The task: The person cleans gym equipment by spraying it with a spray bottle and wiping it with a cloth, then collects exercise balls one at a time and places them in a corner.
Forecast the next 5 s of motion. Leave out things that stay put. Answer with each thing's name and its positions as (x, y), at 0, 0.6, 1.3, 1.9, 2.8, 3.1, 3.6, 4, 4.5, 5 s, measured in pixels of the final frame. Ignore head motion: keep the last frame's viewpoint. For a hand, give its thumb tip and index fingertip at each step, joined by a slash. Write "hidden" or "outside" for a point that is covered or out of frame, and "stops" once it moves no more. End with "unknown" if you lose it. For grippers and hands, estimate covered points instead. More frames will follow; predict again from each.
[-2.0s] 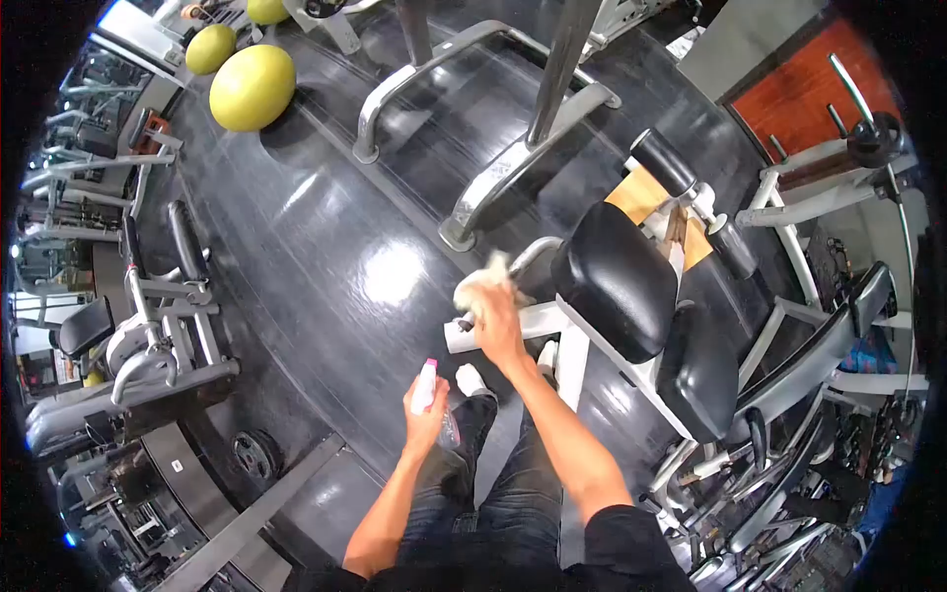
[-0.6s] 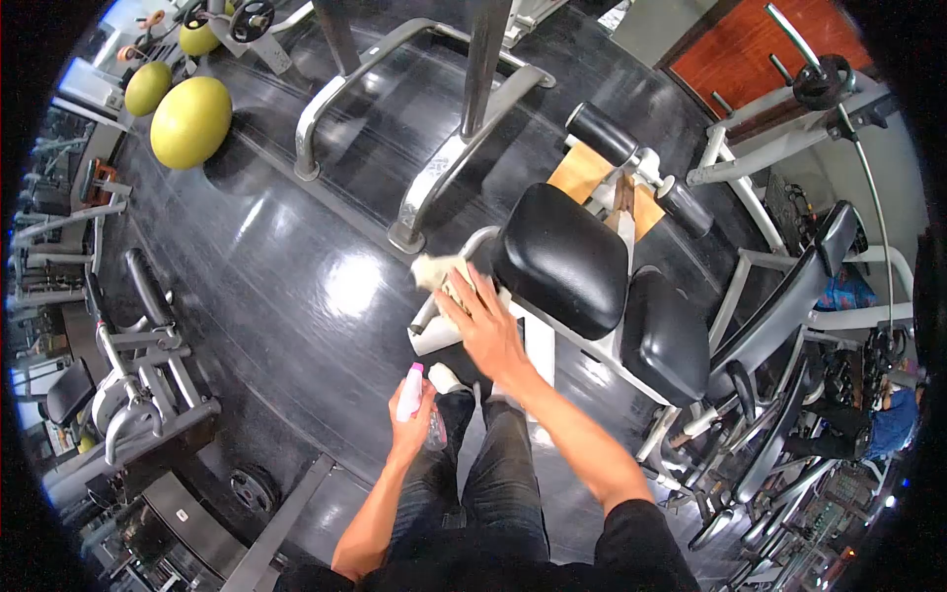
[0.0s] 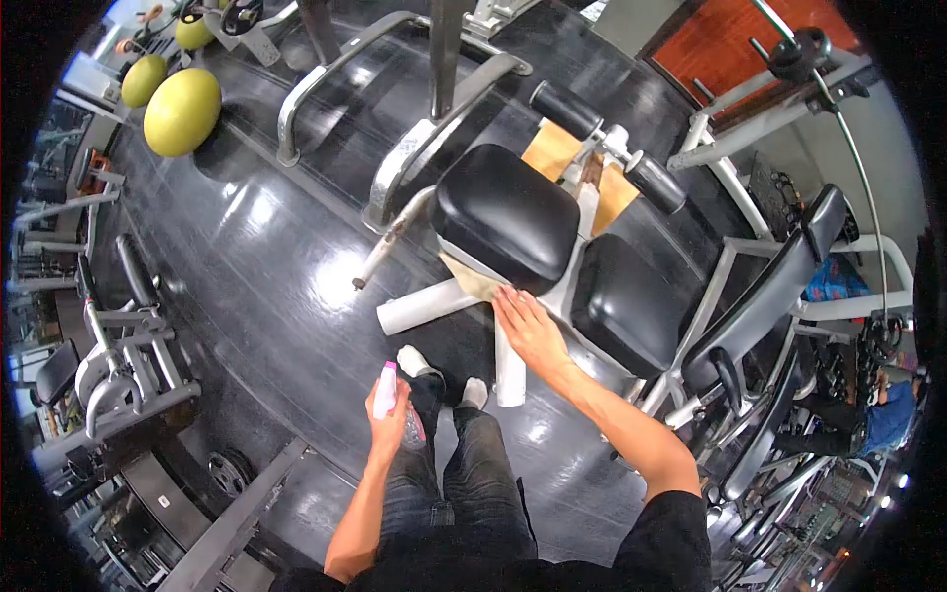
pink and white spray bottle: (391, 397) (487, 431) (522, 379) (574, 348) (611, 373) (625, 376) (619, 382) (577, 405) (589, 407) (591, 403)
pale yellow cloth: (473, 278) (630, 382) (629, 320) (661, 312) (703, 346) (703, 364) (648, 333) (622, 240) (619, 228) (608, 226)
left hand: (406, 384)/(401, 383) (507, 423)/(503, 424) (542, 371)/(541, 368) (590, 351)/(588, 343) (626, 366)/(615, 375) (636, 369)/(624, 379) (634, 373)/(623, 382) (592, 396)/(583, 403) (604, 395)/(595, 397) (607, 393)/(599, 395)
right hand: (513, 328)/(499, 299) (635, 410)/(631, 386) (623, 308)/(644, 273) (688, 291)/(689, 289) (709, 347)/(708, 337) (710, 363)/(709, 356) (658, 347)/(661, 324) (628, 250)/(625, 232) (622, 238)/(618, 223) (612, 239)/(607, 223)

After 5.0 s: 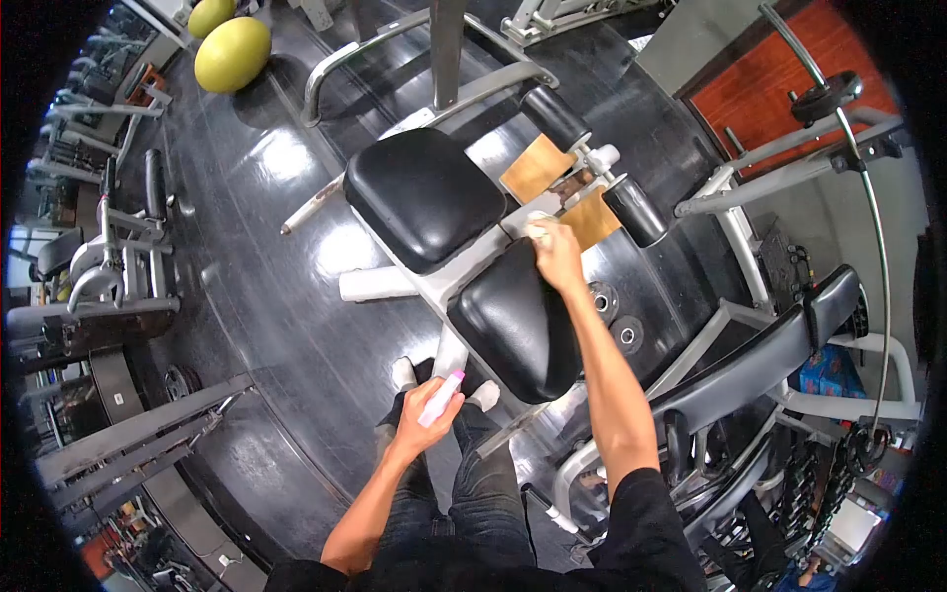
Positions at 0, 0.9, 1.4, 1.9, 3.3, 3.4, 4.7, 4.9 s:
pink and white spray bottle: (441, 400) (464, 430) (458, 433) (444, 443) (387, 461) (390, 460) (416, 471) (406, 464)
pale yellow cloth: (536, 229) (576, 317) (574, 364) (566, 401) (571, 375) (590, 381) (550, 416) (496, 433)
left hand: (462, 396)/(454, 395) (485, 429)/(479, 428) (479, 432)/(472, 431) (465, 441)/(459, 441) (403, 461)/(400, 459) (407, 462)/(403, 459) (433, 474)/(429, 471) (423, 464)/(419, 463)
right hand: (537, 244)/(535, 226) (585, 339)/(578, 319) (576, 388)/(577, 367) (559, 415)/(571, 398) (573, 398)/(573, 374) (567, 399)/(577, 379) (531, 436)/(532, 414) (492, 463)/(485, 445)

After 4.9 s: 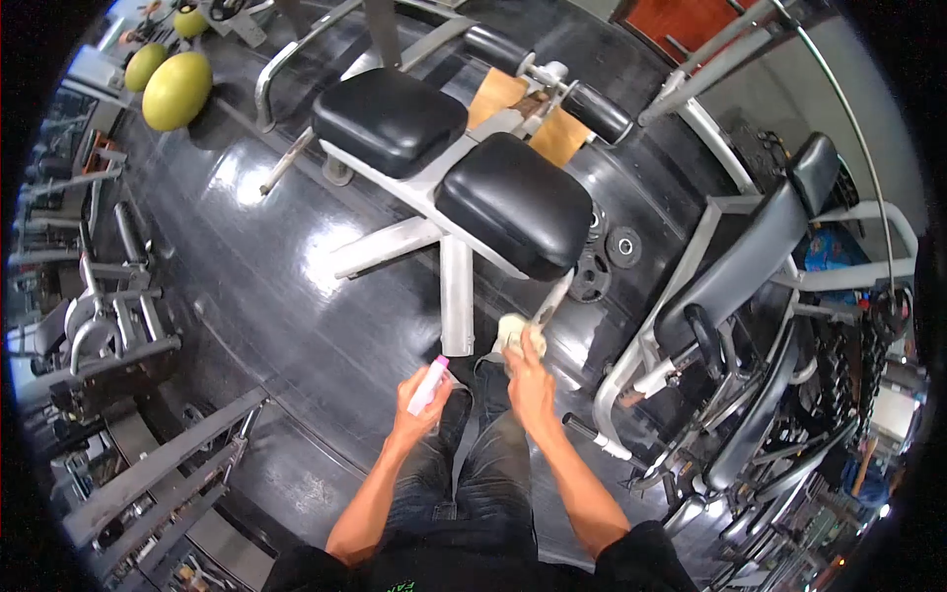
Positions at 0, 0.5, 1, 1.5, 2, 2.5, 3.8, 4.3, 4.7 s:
pink and white spray bottle: (429, 386) (356, 350) (386, 344) (421, 384) (425, 421) (498, 380) (421, 217) (410, 232) (422, 251)
pale yellow cloth: (518, 334) (310, 171) (341, 172) (480, 256) (575, 414) (659, 382) (627, 210) (399, 157) (422, 190)
left hand: (448, 381)/(443, 381) (367, 332)/(360, 320) (399, 335)/(399, 334) (434, 382)/(435, 382) (448, 422)/(447, 418) (522, 367)/(519, 356) (432, 209)/(420, 215) (437, 213)/(433, 221) (436, 227)/(429, 233)
right hand: (523, 370)/(510, 350) (338, 208)/(307, 185) (368, 196)/(348, 182) (499, 291)/(479, 263) (595, 421)/(588, 386) (675, 390)/(677, 354) (645, 210)/(634, 186) (435, 155)/(402, 150) (432, 173)/(420, 183)

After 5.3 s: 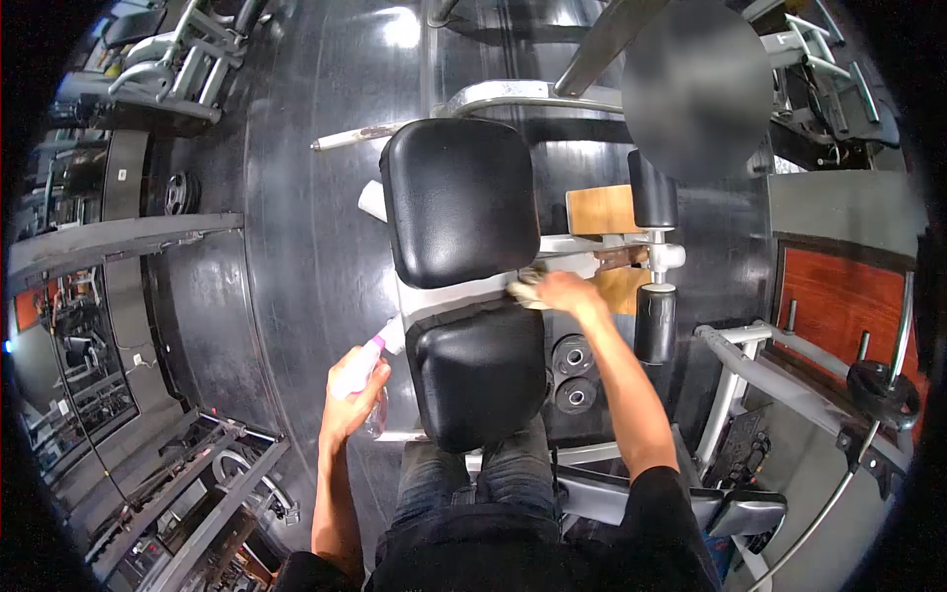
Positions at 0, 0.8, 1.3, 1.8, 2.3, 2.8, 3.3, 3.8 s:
pink and white spray bottle: (363, 377) (437, 422) (527, 411) (544, 385) (531, 397) (552, 410) (547, 420) (627, 370)
pale yellow cloth: (527, 287) (559, 255) (573, 252) (608, 253) (604, 264) (577, 290) (593, 392) (620, 394)
left hand: (387, 367)/(382, 369) (463, 435)/(458, 418) (554, 433)/(560, 403) (561, 404)/(564, 366) (544, 406)/(551, 378) (565, 411)/(567, 390) (563, 424)/(568, 407) (643, 379)/(637, 376)
right hand: (527, 300)/(539, 299) (560, 266)/(569, 258) (572, 268)/(580, 260) (596, 265)/(604, 261) (594, 273)/(604, 274) (571, 316)/(577, 299) (588, 399)/(587, 394) (614, 403)/(609, 397)

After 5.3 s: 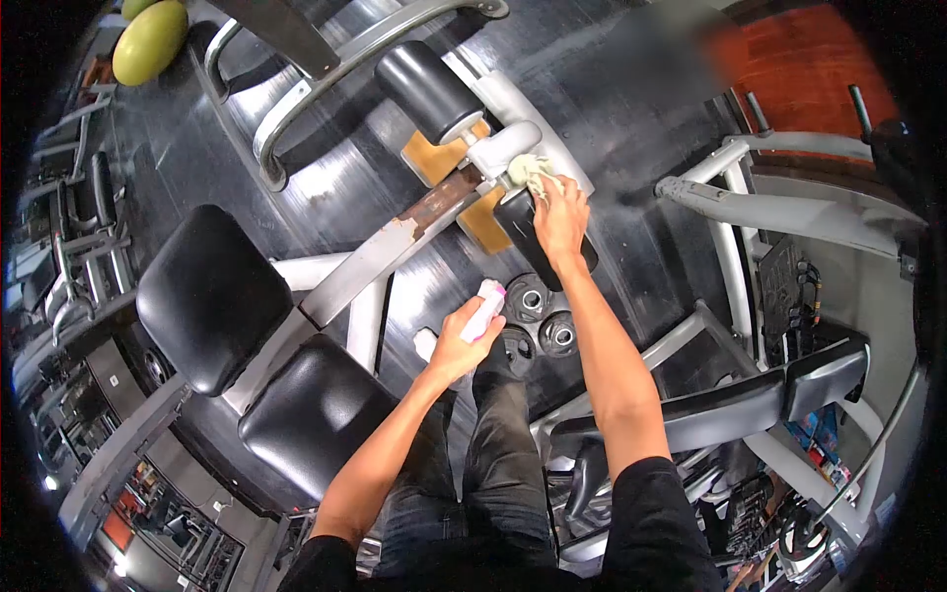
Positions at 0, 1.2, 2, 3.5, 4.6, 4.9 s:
pink and white spray bottle: (481, 318) (467, 317) (463, 320) (459, 327) stops
pale yellow cloth: (530, 173) (558, 215) (548, 238) (480, 211) (587, 226) (523, 180)
left hand: (500, 322)/(493, 315) (492, 315)/(483, 317) (489, 320)/(481, 320) (483, 328)/(476, 327) stops
right hand: (546, 198)/(549, 180) (579, 228)/(587, 205) (552, 252)/(572, 233) (530, 244)/(513, 235) (568, 231)/(590, 203) (518, 190)/(528, 170)

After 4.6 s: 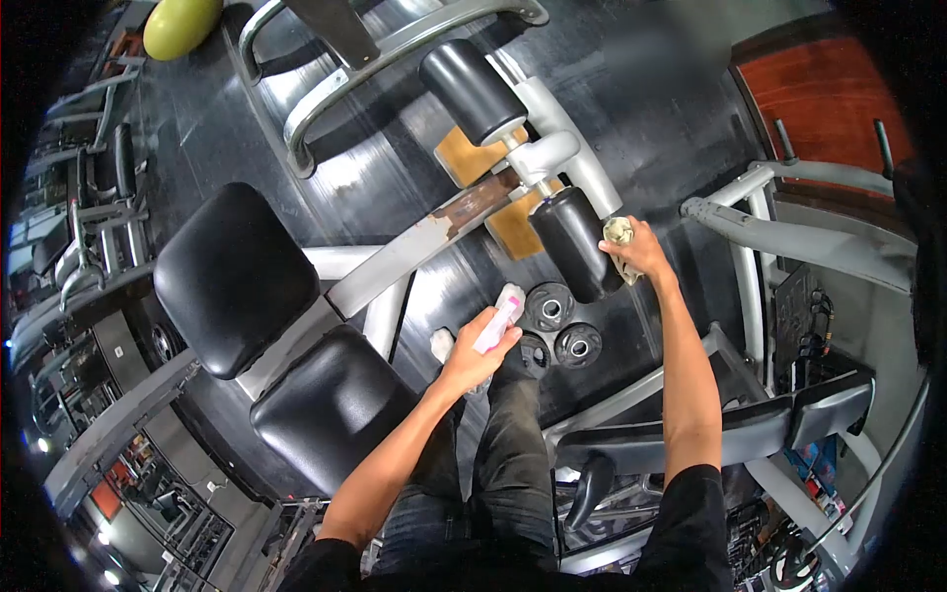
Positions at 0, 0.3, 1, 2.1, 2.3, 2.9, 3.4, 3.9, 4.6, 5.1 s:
pink and white spray bottle: (494, 329) (496, 332) (488, 322) (472, 341) (469, 338) (444, 280) (453, 271) (453, 281) (463, 258) (493, 208)
pale yellow cloth: (618, 240) (563, 189) (620, 237) (529, 186) (575, 283) (523, 161) (528, 140) (539, 169) (541, 169) (562, 122)
left hand: (515, 332)/(507, 329) (518, 335)/(509, 333) (513, 326)/(504, 327) (499, 344)/(491, 344) (494, 340)/(487, 338) (466, 266)/(460, 263) (475, 256)/(468, 255) (480, 275)/(472, 272) (486, 256)/(478, 253) (514, 203)/(505, 202)
right hand: (600, 243)/(623, 218) (557, 199)/(568, 180) (622, 249)/(635, 227) (562, 227)/(550, 208) (598, 301)/(586, 286) (521, 171)/(521, 151) (525, 137)/(537, 125) (532, 167)/(551, 144) (541, 166)/(560, 145) (560, 122)/(562, 112)

